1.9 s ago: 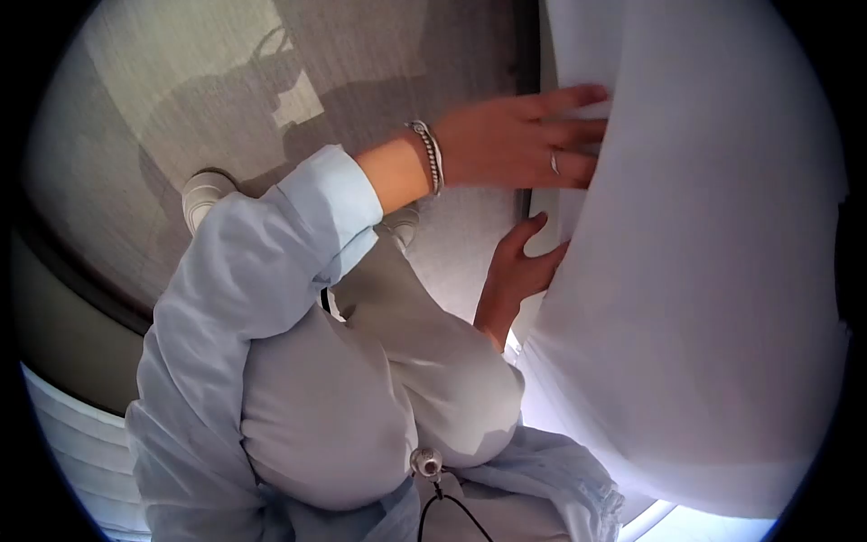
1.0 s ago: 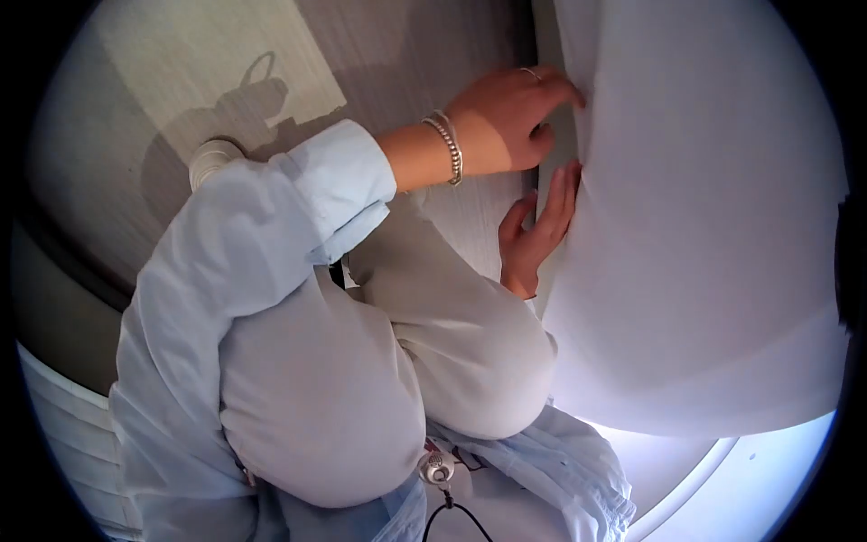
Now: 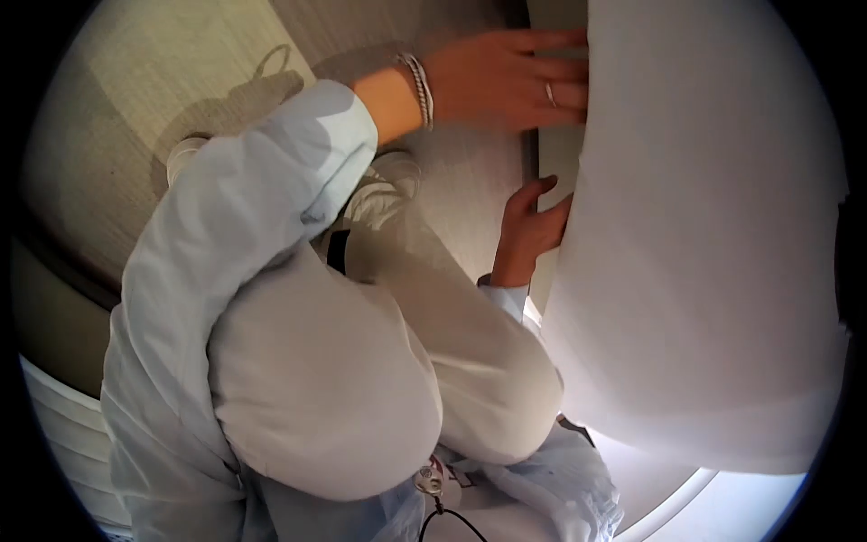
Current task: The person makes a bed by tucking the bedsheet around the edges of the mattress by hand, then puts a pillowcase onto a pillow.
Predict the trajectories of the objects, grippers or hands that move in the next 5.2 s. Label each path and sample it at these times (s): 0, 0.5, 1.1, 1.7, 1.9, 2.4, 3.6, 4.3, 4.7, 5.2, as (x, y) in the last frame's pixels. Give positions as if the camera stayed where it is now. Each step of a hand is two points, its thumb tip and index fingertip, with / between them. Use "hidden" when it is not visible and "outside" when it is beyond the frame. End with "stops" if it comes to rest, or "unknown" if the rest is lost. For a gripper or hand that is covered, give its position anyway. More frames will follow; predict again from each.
white bedsheet: (704, 244) (702, 231) (734, 226) (735, 216) (726, 232) (716, 227) (760, 148) (747, 141) (731, 184) (734, 197)
left hand: (543, 98)/(589, 108) (519, 124)/(562, 136) (543, 93)/(582, 104) (574, 153)/(570, 152) (559, 126)/(561, 128) (569, 163)/(581, 164) outside (546, 41)/(590, 10) (515, 16)/outside (533, 1)/outside
right hand: (545, 177)/(584, 174) (531, 155)/(583, 140) (522, 192)/(526, 163) (547, 173)/(604, 167) (556, 191)/(599, 182) (568, 159)/(609, 155) (564, 74)/(623, 64) (491, 74)/(564, 44) (503, 102)/(555, 73) (531, 90)/(567, 83)

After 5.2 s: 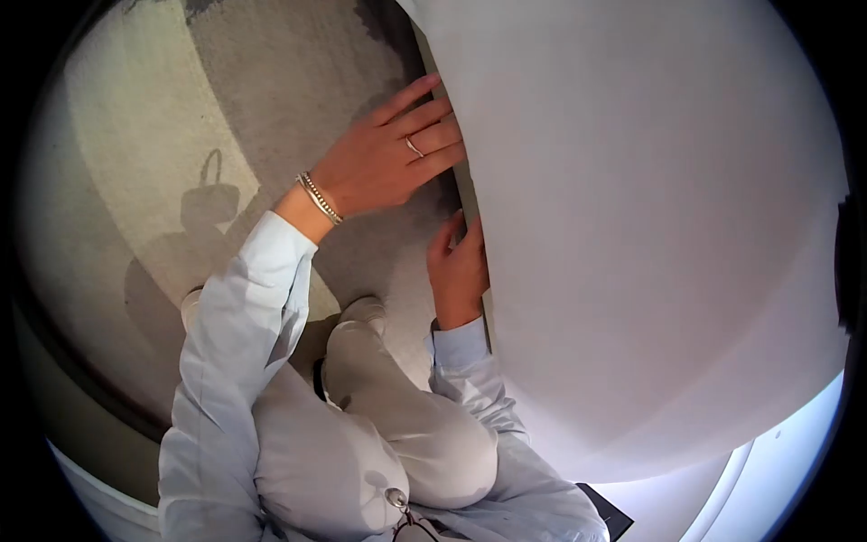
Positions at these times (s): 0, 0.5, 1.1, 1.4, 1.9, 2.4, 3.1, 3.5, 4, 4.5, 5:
white bedsheet: (650, 237) (627, 250) (620, 179) (642, 203) (683, 150) (765, 206) (765, 206) (765, 206) outside (671, 20) (688, 13)
left hand: (432, 157)/(461, 145) (425, 180)/(456, 172) (436, 174)/(457, 159) (450, 198)/(467, 179) (333, 238)/(362, 196) (230, 124)/(258, 113) unknown
right hand: (453, 217)/(480, 202) (437, 202)/(467, 174) (445, 233)/(471, 217) (435, 222)/(480, 198) (470, 267)/(502, 205) (515, 270)/(474, 225) unknown

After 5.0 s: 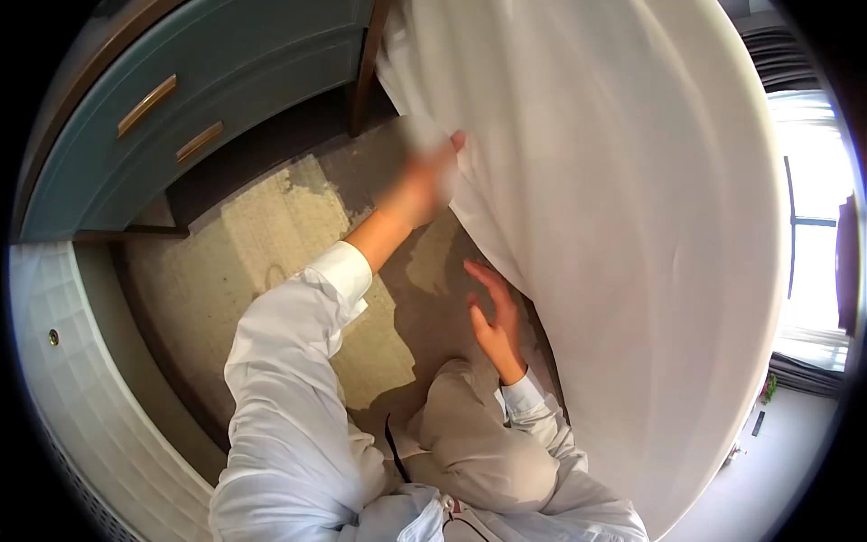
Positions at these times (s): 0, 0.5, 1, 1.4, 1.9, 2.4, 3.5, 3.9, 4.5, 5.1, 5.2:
white bedsheet: (643, 224) (648, 238) (635, 237) (641, 214) (614, 203) (628, 272) (646, 274) (655, 291) (649, 324) (650, 287) (650, 290)
left hand: (449, 170)/(455, 140) (467, 159)/(467, 145) (483, 245)/(513, 234) (495, 243)/(517, 236) (501, 249)/(513, 235) (496, 260)/(515, 248) (506, 251)/(521, 239) (503, 262)/(520, 249) (502, 303)/(533, 303) (522, 308)/(536, 298) (539, 303)/(547, 290)
right hand: (477, 302)/(469, 269) (498, 282)/(510, 249) (510, 285)/(523, 267) (516, 287)/(529, 279) (508, 256)/(529, 238) (516, 290)/(523, 281) (514, 329)/(530, 310) (521, 319)/(542, 311) (522, 332)/(539, 324) (527, 324)/(544, 313) (520, 317)/(536, 305)

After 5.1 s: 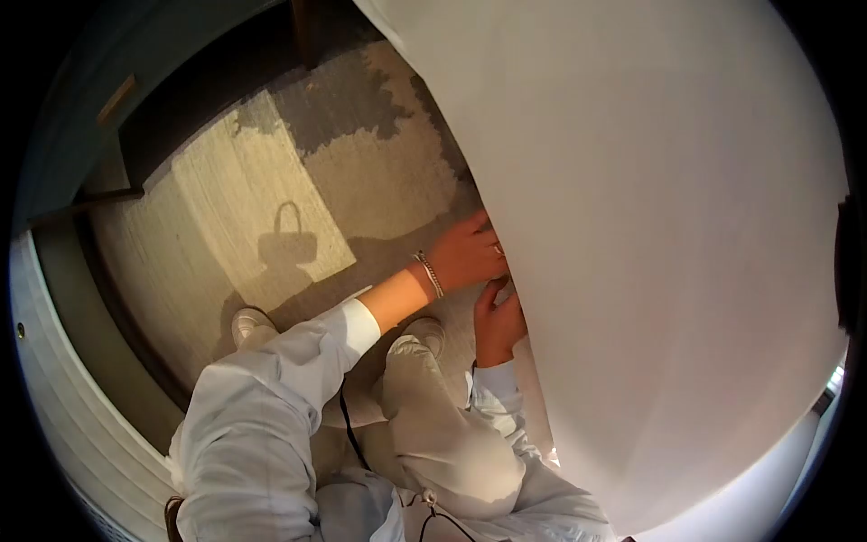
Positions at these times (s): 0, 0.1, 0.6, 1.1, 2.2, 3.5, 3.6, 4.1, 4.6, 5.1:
white bedsheet: (657, 244) (657, 247) (638, 294) (630, 294) (619, 233) (659, 178) (673, 163) (670, 208) (656, 199) (661, 192)
left hand: (497, 258)/(515, 247) (518, 253)/(528, 237) (461, 225)/(489, 221) (355, 175)/(386, 165) (408, 11)/(425, 21) (463, 147)/(470, 138) (463, 128)/(469, 122) (437, 130)/(461, 105) (433, 90)/(448, 68) (454, 74)/(446, 75)
right hand: (503, 278)/(525, 266) (495, 270)/(514, 255) (493, 264)/(511, 247) (432, 271)/(417, 248) (432, 190)/(419, 130) (488, 199)/(503, 186) (478, 174)/(498, 170) (468, 164)/(486, 155) (431, 182)/(458, 130) (447, 110)/(469, 113)

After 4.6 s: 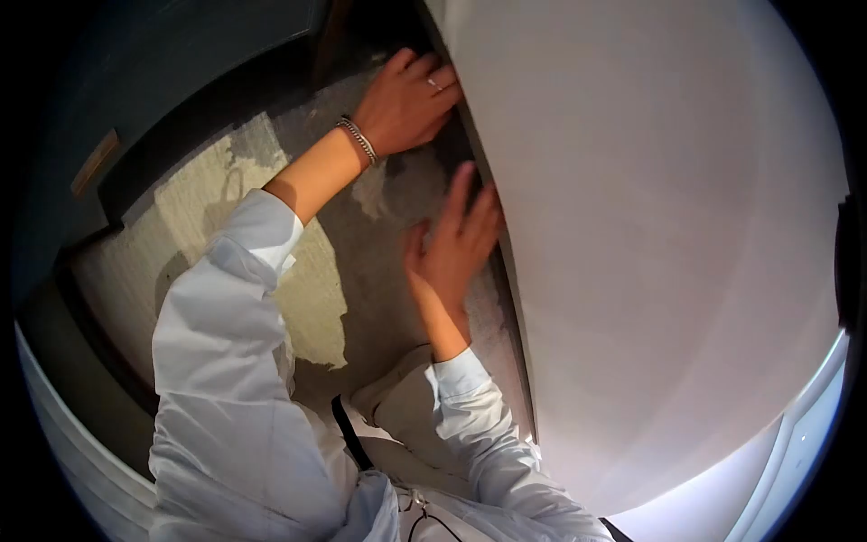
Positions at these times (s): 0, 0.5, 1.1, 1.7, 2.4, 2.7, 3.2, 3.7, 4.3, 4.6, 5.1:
white bedsheet: (657, 237) (662, 228) (665, 255) (648, 217) (688, 218) stops
left hand: (440, 108)/(461, 85) (466, 90)/(456, 90) (428, 79)/(446, 44) (441, 58)/(439, 53) (435, 139)/(461, 132) unknown
right hand: (435, 218)/(474, 169) (459, 140)/(483, 143) (438, 181)/(486, 127) (436, 98)/(461, 63) (416, 222)/(469, 135) unknown

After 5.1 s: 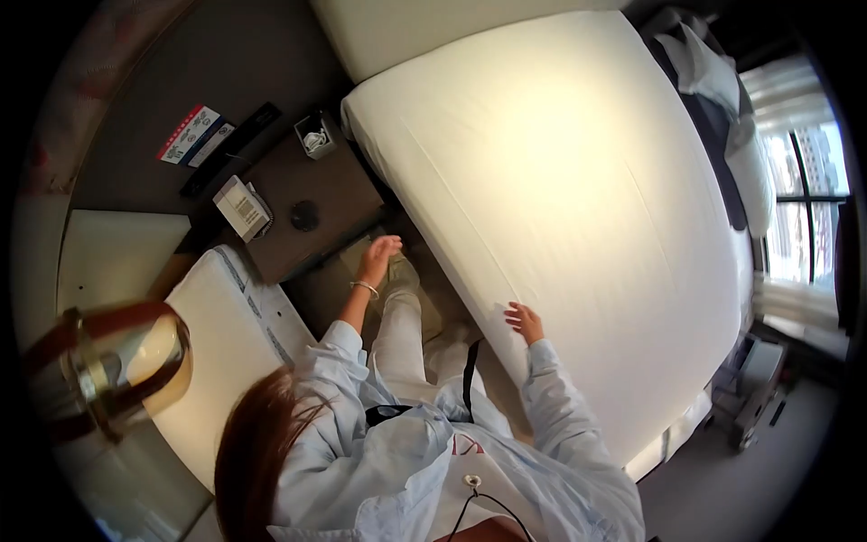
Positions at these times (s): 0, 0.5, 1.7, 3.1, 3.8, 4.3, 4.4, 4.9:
white bedsheet: (562, 217) (562, 217) (562, 217) (562, 217) (468, 68) (456, 77) (452, 74) (435, 124)
amber glass pendant lamp: (125, 363) (125, 363) (125, 363) (129, 301) (157, 392) hidden hidden hidden
left hand: (389, 240)/(397, 238) (340, 143)/(356, 144) (297, 182)/(323, 174) (168, 362)/(156, 360) (319, 175)/(330, 173) (365, 151)/(376, 153) (367, 152)/(378, 153) (380, 127)/(379, 128)
right hand: (519, 305)/(509, 304) (373, 172)/(370, 168) (400, 154)/(396, 163) (165, 320)/(127, 253) (377, 146)/(365, 135) (360, 118)/(354, 109) (358, 113)/(352, 105) (358, 101)/(364, 96)

